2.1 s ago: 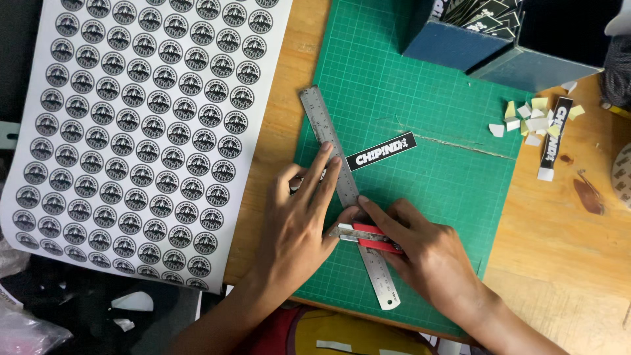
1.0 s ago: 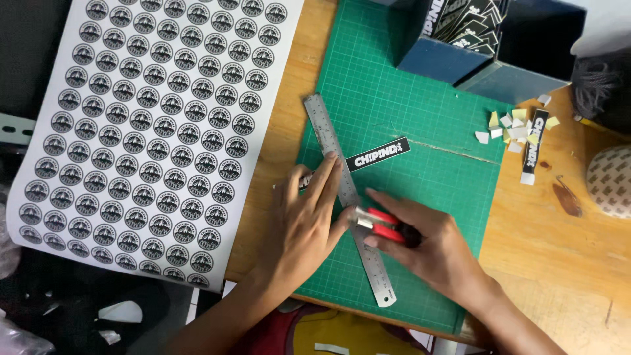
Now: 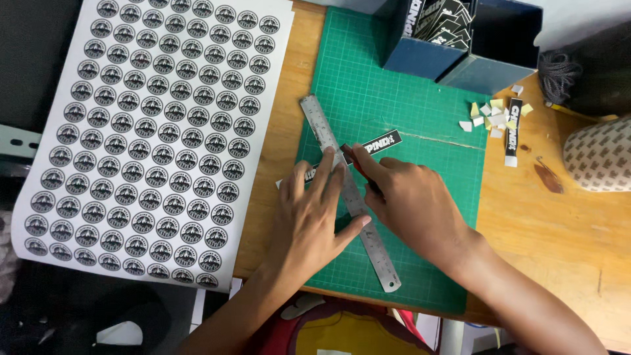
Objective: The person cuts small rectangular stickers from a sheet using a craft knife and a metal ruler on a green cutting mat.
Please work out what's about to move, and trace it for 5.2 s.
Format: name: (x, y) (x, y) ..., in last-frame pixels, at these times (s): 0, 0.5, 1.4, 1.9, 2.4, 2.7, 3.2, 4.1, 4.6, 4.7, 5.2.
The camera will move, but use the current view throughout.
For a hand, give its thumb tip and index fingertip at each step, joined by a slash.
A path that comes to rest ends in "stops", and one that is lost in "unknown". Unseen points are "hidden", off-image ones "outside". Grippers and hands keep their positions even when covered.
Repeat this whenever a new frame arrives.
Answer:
metal ruler: (350, 193) (350, 193) (355, 194) (358, 193) (359, 195) (365, 202) (362, 205) (356, 196) (358, 180) (363, 169) (375, 163)
red craft knife: (364, 171) (359, 172) (401, 215) (407, 224) (407, 224) (407, 224) (407, 224) (410, 190) (419, 178) stops
black rectangular CHIPINDX sticker: (375, 146) (374, 146) (383, 155) (383, 155) (384, 156) (478, 74) (462, 7) hidden hidden hidden hidden
black rectangular CHIPINDX sticker: (310, 176) (310, 175) (312, 175) (317, 173) (317, 173) (319, 177) (313, 177) (317, 172) (311, 173) (314, 169) (342, 183)
left hand: (368, 216)/(341, 166) (367, 216)/(339, 167) (373, 215)/(343, 150) (377, 211)/(354, 148) (376, 213)/(354, 148) (379, 215)/(355, 150) (372, 212)/(352, 153) (301, 183)/(304, 146) (295, 189)/(290, 161) (295, 189)/(291, 164) (319, 187)/(319, 186)
right hand: (375, 189)/(352, 147) (375, 199)/(356, 156) (395, 222)/(398, 189) (411, 175)/(416, 152) (413, 166)/(417, 161) (521, 68)/(520, 73) outside (403, 198)/(412, 180) (371, 213)/(374, 189) (382, 203)/(386, 170) (396, 192)/(405, 178)

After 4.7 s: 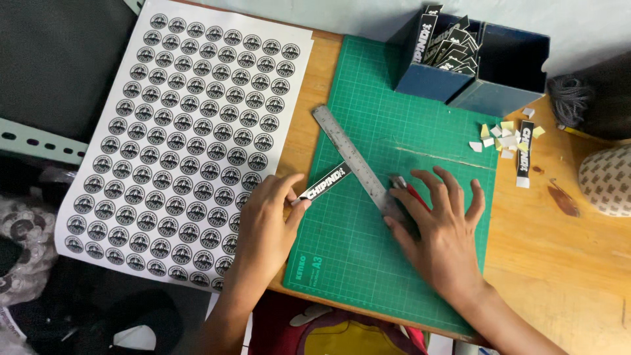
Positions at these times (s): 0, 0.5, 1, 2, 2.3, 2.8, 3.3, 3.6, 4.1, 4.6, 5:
metal ruler: (371, 184) (382, 180) (388, 182) (385, 182) (387, 164) (358, 194) (364, 179) (369, 170) (370, 158) stops
red craft knife: (413, 196) (413, 196) (413, 196) (413, 196) (413, 196) (413, 196) (419, 177) (417, 196) (408, 194) stops
black rectangular CHIPINDX sticker: (324, 183) (349, 197) (353, 186) (347, 184) (349, 181) (347, 178) (332, 187) (331, 184) stops
small white paper offcut: hidden hidden (377, 175) (368, 173) (372, 168) (369, 166) (369, 164) (373, 159) (375, 154) stops
left hand: (307, 202)/(303, 178) (327, 199)/(327, 199) (357, 186)/(365, 176) (359, 226)/(354, 195) (364, 222)/(358, 191) (366, 212)/(351, 175) (387, 204)/(358, 159) (385, 206)/(362, 155) (387, 199)/(360, 153) stops
right hand: (389, 218)/(393, 186) (404, 208)/(413, 195) (405, 203)/(413, 190) (404, 212)/(419, 208) (420, 194)/(422, 196) (406, 211)/(426, 181) (415, 198)/(429, 179) (398, 227)/(403, 196) (402, 227)/(395, 200) stops

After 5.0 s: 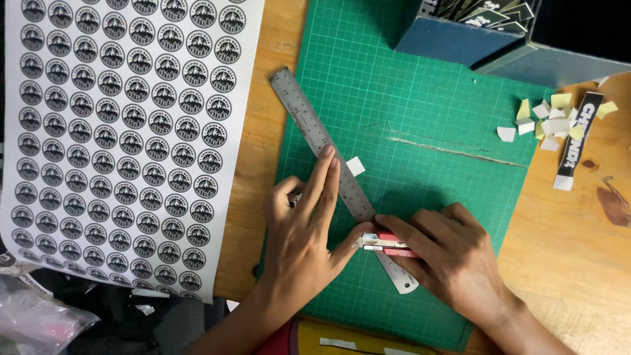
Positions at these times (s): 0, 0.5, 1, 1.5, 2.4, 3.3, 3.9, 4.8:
metal ruler: (345, 181) (347, 184) (346, 190) (341, 196) (340, 198) (340, 204) stops
red craft knife: (392, 245) (394, 251) (414, 251) (348, 230) (376, 255) (455, 284) stops
black rectangular CHIPINDX sticker: (295, 199) (295, 198) (305, 193) (308, 194) (308, 193) (318, 188) stops
small white paper offcut: (355, 166) (355, 168) (353, 174) (342, 183) (344, 181) (344, 181) (347, 179) (459, 147)
left hand: (372, 224)/(338, 162) (372, 226)/(336, 163) (372, 231)/(343, 180) (363, 233)/(335, 182) (359, 237)/(332, 188) (360, 245)/(332, 206) stops
right hand: (391, 253)/(383, 217) (389, 251)/(382, 218) (411, 239)/(414, 196) (376, 209)/(365, 168) (394, 233)/(391, 191) (369, 198)/(337, 155) (371, 193)/(335, 150) (378, 153)/(348, 120)

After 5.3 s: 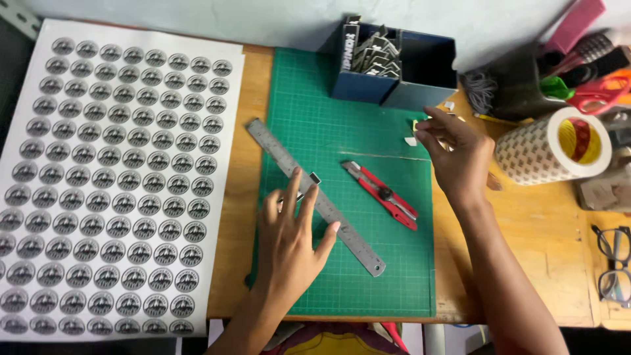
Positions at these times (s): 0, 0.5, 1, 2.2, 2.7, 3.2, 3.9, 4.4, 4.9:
metal ruler: (315, 196) (327, 197) (322, 199) (320, 202) (319, 199) (319, 199) (319, 199) (324, 192) (327, 189)
red craft knife: (382, 194) (382, 194) (382, 194) (382, 194) (382, 194) (382, 194) (371, 171) (400, 187) (400, 187)
black rectangular CHIPINDX sticker: (301, 191) (319, 189) (319, 186) (414, 51) (389, 32) (373, 40) hidden hidden hidden
small white paper offcut: (417, 126) (410, 134) (403, 141) stops
white sheet of round logo stickers: (118, 177) (118, 177) (118, 177) (118, 177) (118, 177) (118, 177) (118, 177) (134, 198) (149, 200)
left hand: (336, 221)/(315, 187) (343, 222)/(336, 191) (316, 229)/(309, 196) (337, 243)/(329, 203) (334, 238)/(324, 200) (334, 238)/(323, 201) (261, 180)/(242, 138) (247, 170)/(218, 139) (180, 139)/(95, 85)
right hand: (419, 132)/(425, 109) (427, 129)/(426, 116) (335, 195)/(329, 161) (451, 29)/outside (419, 6)/outside (383, 45)/(368, 6) (368, 177)/(371, 160) (348, 225)/(344, 194) (352, 219)/(348, 184)

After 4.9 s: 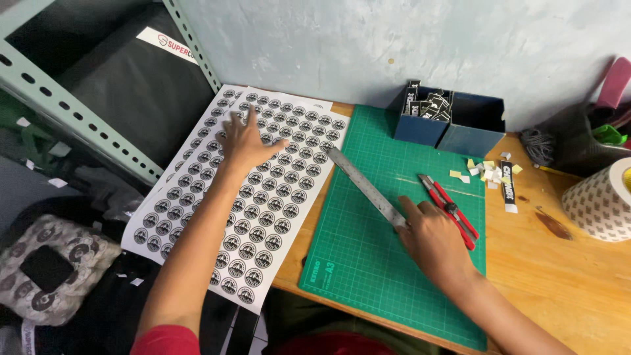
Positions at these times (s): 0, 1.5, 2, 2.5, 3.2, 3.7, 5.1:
metal ruler: (385, 209) (385, 205) (386, 209) (410, 223) (427, 247) (441, 266) (433, 221)
red craft knife: (450, 210) (450, 210) (450, 210) (450, 210) (446, 201) (443, 195) (463, 226)
white sheet of round logo stickers: (251, 192) (278, 207) (276, 215) (237, 228) (375, 211) (349, 225) (335, 224)
left hand: (287, 143)/(251, 107) (285, 153)/(232, 122) (229, 149)/(212, 146) (210, 149)/(192, 165) (289, 182)/(279, 162) (353, 228)/(337, 185) (379, 258)/(360, 202)
right hand: (403, 232)/(402, 200) (393, 232)/(391, 200) (389, 232)/(390, 199) (405, 236)/(407, 201) (477, 176)/(487, 214) (452, 216)/(451, 195) (457, 236)/(458, 215)

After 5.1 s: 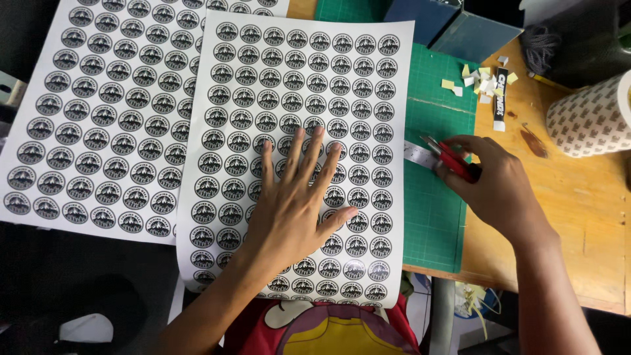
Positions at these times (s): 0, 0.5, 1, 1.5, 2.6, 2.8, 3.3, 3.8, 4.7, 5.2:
metal ruler: (417, 154) (444, 139) (384, 140) (322, 140) (363, 137) (362, 140) (362, 140) (352, 180) (364, 165) (359, 173)
red craft knife: (454, 161) (537, 156) (488, 153) (441, 149) (417, 208) (424, 185) (403, 199) (412, 201) (434, 125) (431, 131)
white sheet of round logo stickers: (298, 158) (303, 153) (304, 156) (312, 163) (265, 147) (263, 146) (253, 151) (263, 150) (270, 130) (277, 131)
left hand: (360, 210)/(337, 139) (359, 211)/(337, 141) (365, 213)/(346, 141) (363, 234)/(356, 158) (333, 206)/(326, 137) (356, 192)/(333, 129) (324, 211)/(313, 144) (356, 203)/(363, 125) (390, 120)/(399, 82) (391, 122)/(393, 93)
right hand: (443, 172)/(447, 146) (503, 161)/(506, 167) unknown

